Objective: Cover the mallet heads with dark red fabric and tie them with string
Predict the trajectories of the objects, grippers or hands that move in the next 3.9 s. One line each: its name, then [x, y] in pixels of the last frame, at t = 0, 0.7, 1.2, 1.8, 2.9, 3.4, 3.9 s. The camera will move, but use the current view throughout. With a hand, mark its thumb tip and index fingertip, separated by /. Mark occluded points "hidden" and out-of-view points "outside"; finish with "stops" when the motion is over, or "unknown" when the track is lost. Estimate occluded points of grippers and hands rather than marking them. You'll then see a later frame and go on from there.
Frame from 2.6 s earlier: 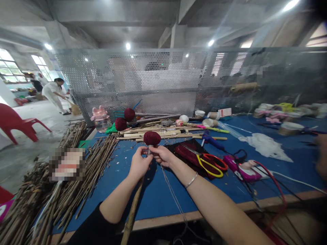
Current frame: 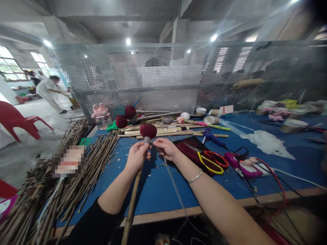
bamboo mallet with dark red head: [136, 184] [142, 184] [141, 186] [139, 185] [131, 189] [127, 180] [127, 183]
long grey string: [174, 185] [173, 187] [174, 187] [174, 184] [175, 185] [170, 195] [165, 206]
left hand: [150, 143]/[148, 144] [149, 143]/[146, 138] [154, 150]/[149, 147] [152, 146]/[148, 144] [146, 141]/[146, 146] [132, 137]/[132, 142] [138, 138]/[138, 144]

